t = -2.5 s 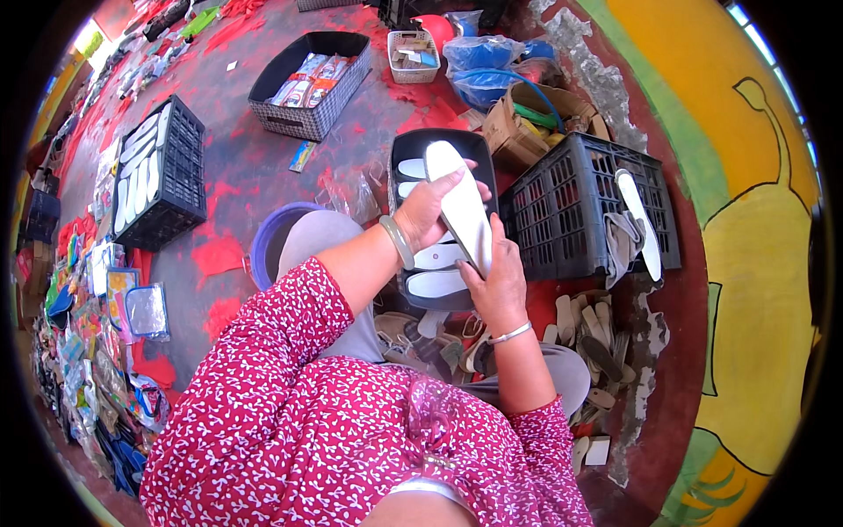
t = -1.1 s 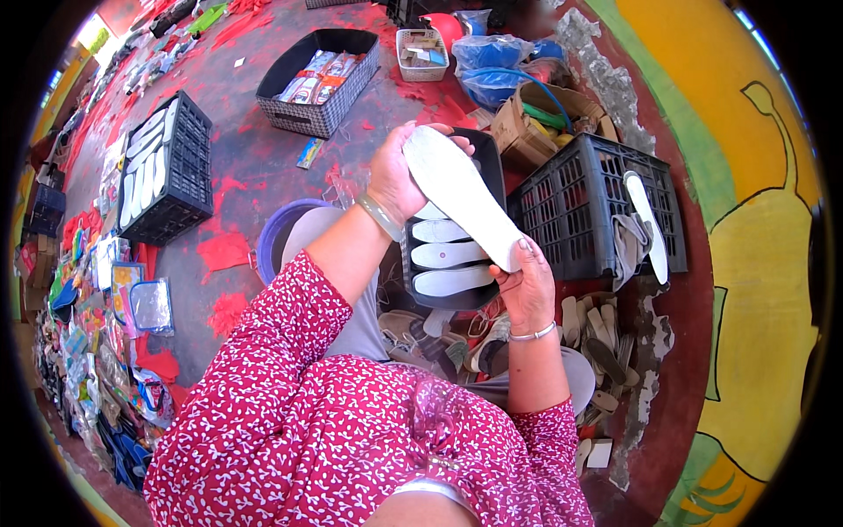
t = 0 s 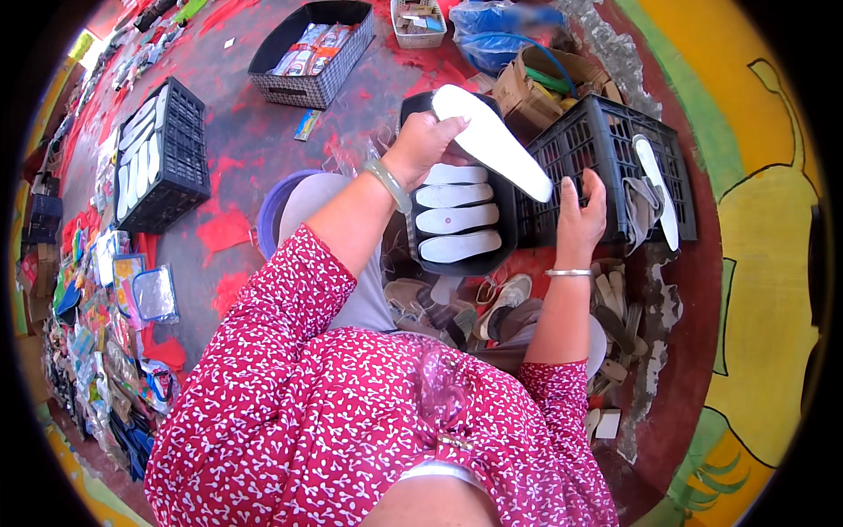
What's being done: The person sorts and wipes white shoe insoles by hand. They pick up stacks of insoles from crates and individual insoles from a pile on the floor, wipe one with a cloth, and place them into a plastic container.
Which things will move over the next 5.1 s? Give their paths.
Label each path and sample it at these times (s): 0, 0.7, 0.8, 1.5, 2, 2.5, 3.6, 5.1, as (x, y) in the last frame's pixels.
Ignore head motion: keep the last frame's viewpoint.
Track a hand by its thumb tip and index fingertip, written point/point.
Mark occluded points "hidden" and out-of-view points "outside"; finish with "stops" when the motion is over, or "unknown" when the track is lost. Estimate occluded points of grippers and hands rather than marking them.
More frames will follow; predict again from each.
stack of white insoles: (490, 140) (477, 128) (480, 123) (453, 198) (455, 198) (458, 201) (455, 194) (455, 194)
left hand: (468, 120)/(473, 127) (459, 117)/(456, 111) (420, 89)/(419, 78) (387, 94)/(405, 85) (393, 97)/(414, 92) (407, 106)/(427, 97) outside outside
right hand: (558, 180)/(578, 168) (479, 173)/(502, 122) (482, 163)/(499, 119) (451, 203)/(448, 193) (449, 225)/(448, 192) (447, 225)/(447, 194) (648, 225)/(643, 210) (709, 237)/(712, 230)

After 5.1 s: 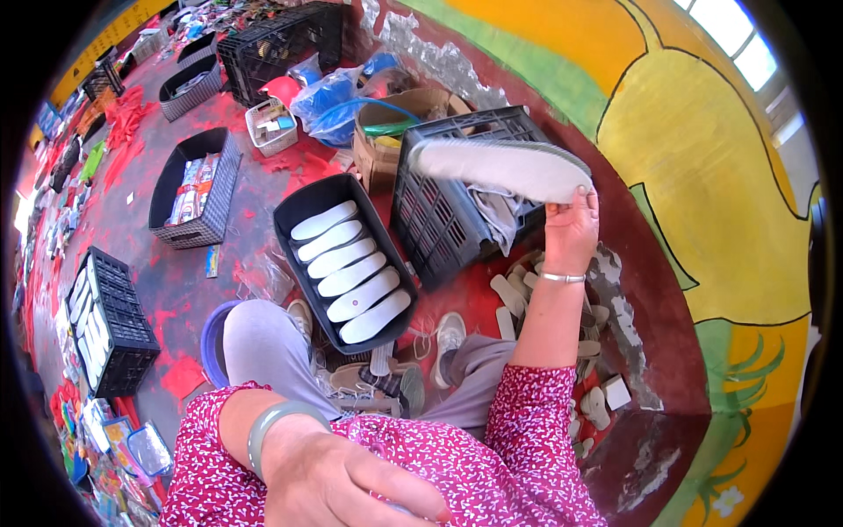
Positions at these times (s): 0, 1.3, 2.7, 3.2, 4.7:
stack of white insoles with red sticker: (501, 167) (403, 275) (439, 212) (430, 178) (325, 205)
left hand: outside (383, 229)/(420, 248) (400, 250)/(415, 239) (387, 224)/(393, 218) (296, 178)/(326, 180)
right hand: (580, 188)/(581, 178) (447, 221)/(444, 210) (443, 213)/(431, 193) (420, 230)/(420, 197) (371, 263)/(364, 272)

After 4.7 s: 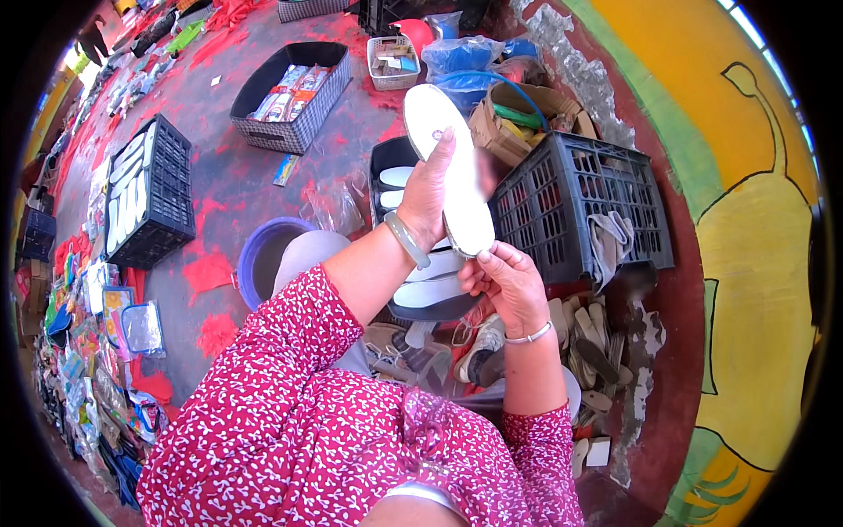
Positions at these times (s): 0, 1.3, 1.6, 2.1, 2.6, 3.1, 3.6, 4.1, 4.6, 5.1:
stack of white insoles with red sticker: (450, 169) (507, 239) (508, 280) (494, 246) (489, 250) (474, 210) (438, 153) (430, 164) (451, 157) (447, 171)
grey cloth: (609, 245) (609, 245) (609, 245) (612, 243) (555, 198) (503, 211) (451, 242) (435, 253) (468, 264) (468, 218)
left hand: (448, 132)/(470, 146) (513, 261)/(517, 262) (517, 287)/(524, 278) (512, 220)/(522, 207) (513, 224)/(525, 207) (482, 178)/(493, 166) (433, 133)/(438, 124) (418, 140)/(423, 133) (436, 134)/(442, 131) (424, 146)/(436, 146)
right hand: (486, 251)/(474, 255) (570, 240)/(586, 211) (574, 235)/(557, 225) (619, 233)/(629, 223) (567, 206)/(571, 177) (515, 224)/(509, 198) (477, 257)/(458, 238) (456, 268)/(439, 256) (496, 273)/(480, 258) (457, 247)/(452, 231)

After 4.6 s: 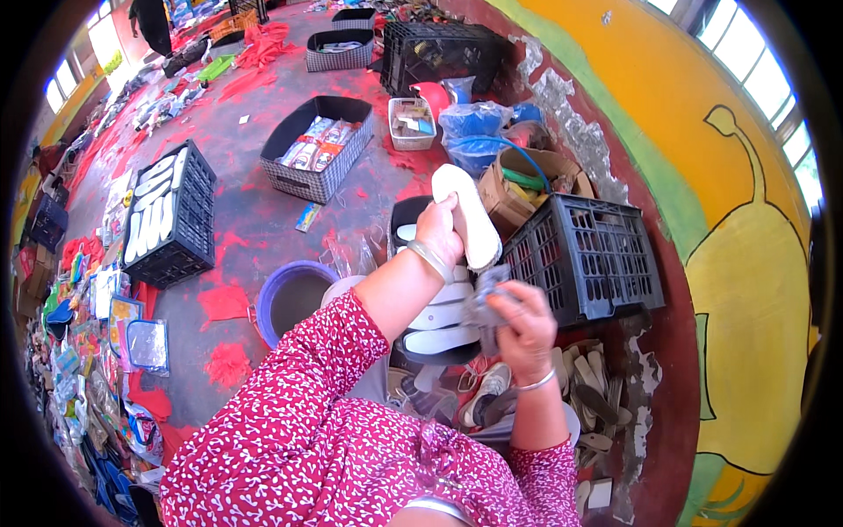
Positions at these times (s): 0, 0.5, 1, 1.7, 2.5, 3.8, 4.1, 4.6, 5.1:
stack of white insoles with red sticker: (468, 216) (463, 229) (472, 223) (504, 300) (519, 278) (503, 273) (502, 289) (474, 226) (495, 227)
grey cloth: (486, 300) (487, 263) (543, 280) (578, 283) (548, 272) (574, 285) (562, 270) (478, 292) (504, 301)
left hand: (456, 195)/(461, 193) (445, 206)/(454, 206) (471, 192)/(477, 185) (529, 288)/(541, 274) (510, 285)/(511, 279) (515, 256)/(523, 249) (522, 271)/(526, 269) (476, 206)/(482, 198) (474, 189)/(499, 195)
right hand: (507, 311)/(495, 296) (475, 290)/(472, 275) (546, 288)/(553, 270) (586, 281)/(592, 266) (557, 274)/(562, 258) (601, 275)/(593, 264) (573, 260)/(579, 251) (487, 288)/(496, 271) (509, 287)/(495, 269)

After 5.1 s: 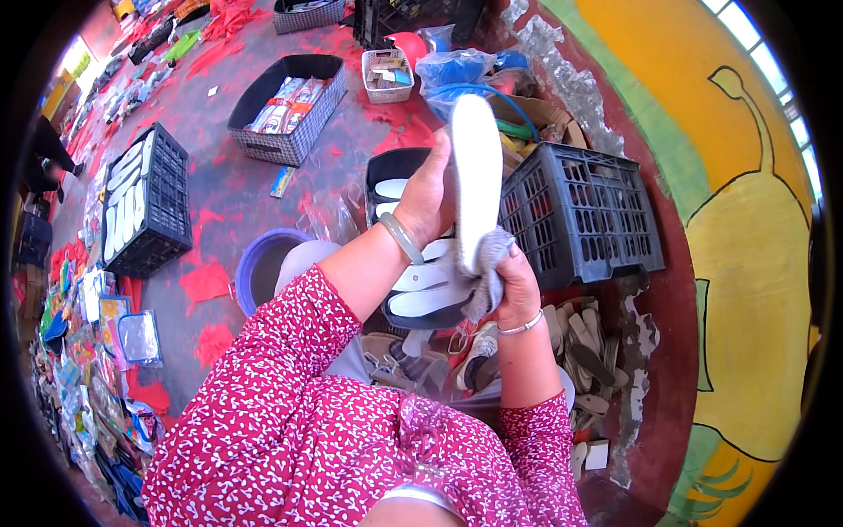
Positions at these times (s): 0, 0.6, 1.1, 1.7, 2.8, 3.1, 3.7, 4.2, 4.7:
stack of white insoles with red sticker: (477, 182) (468, 189) (491, 239) (437, 173) (489, 217) (472, 194) (447, 182) (439, 192) (433, 177)
grey cloth: (489, 269) (527, 243) (536, 211) (460, 231) (549, 204) (491, 211) (596, 234) (610, 247) (610, 247)
left hand: (450, 139)/(481, 144) (468, 153)/(477, 168) (501, 202)/(508, 207) (426, 145)/(441, 150) (490, 182)/(490, 188) (466, 163)/(470, 167) (441, 148)/(451, 155) (451, 166)/(469, 179) (424, 135)/(466, 142)
right hand: (495, 250)/(479, 229) (546, 232)/(541, 210) (545, 211)/(554, 185) (482, 251)/(463, 228) (558, 204)/(572, 182) (501, 232)/(498, 203) (615, 230)/(620, 209) (538, 215)/(537, 196) (462, 235)/(448, 234)

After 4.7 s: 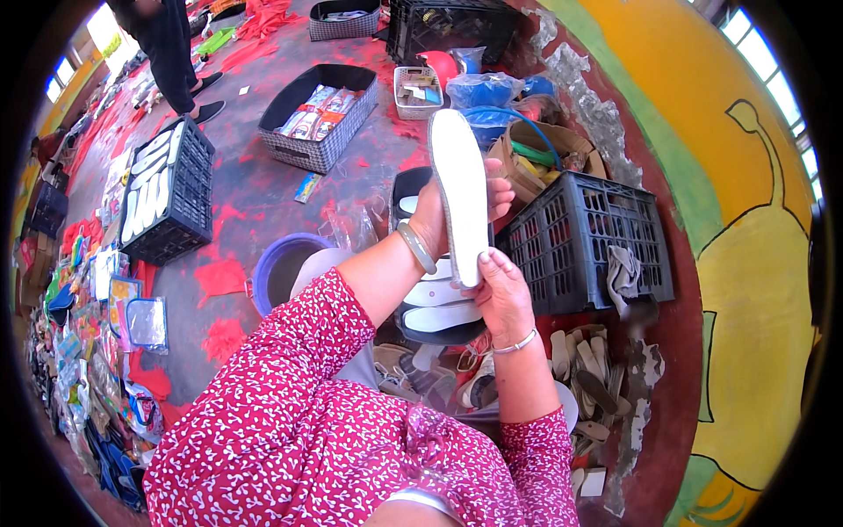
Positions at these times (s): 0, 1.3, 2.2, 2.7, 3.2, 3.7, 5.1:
stack of white insoles with red sticker: (461, 196) (478, 216) (493, 224) (486, 214) (439, 247) (435, 249) (422, 244)
left hand: (456, 155)/(494, 165) (457, 146)/(466, 152) (489, 182)/(487, 194) (444, 141)/(450, 133) (371, 178)/(378, 151) (365, 184)/(381, 165) (326, 178)/(336, 169)
right hand: (485, 253)/(471, 252) (514, 262)/(507, 263) (486, 257)/(524, 222) (482, 248)/(510, 213) (447, 252)/(448, 239) (434, 250)/(439, 245) (487, 302)/(479, 284)

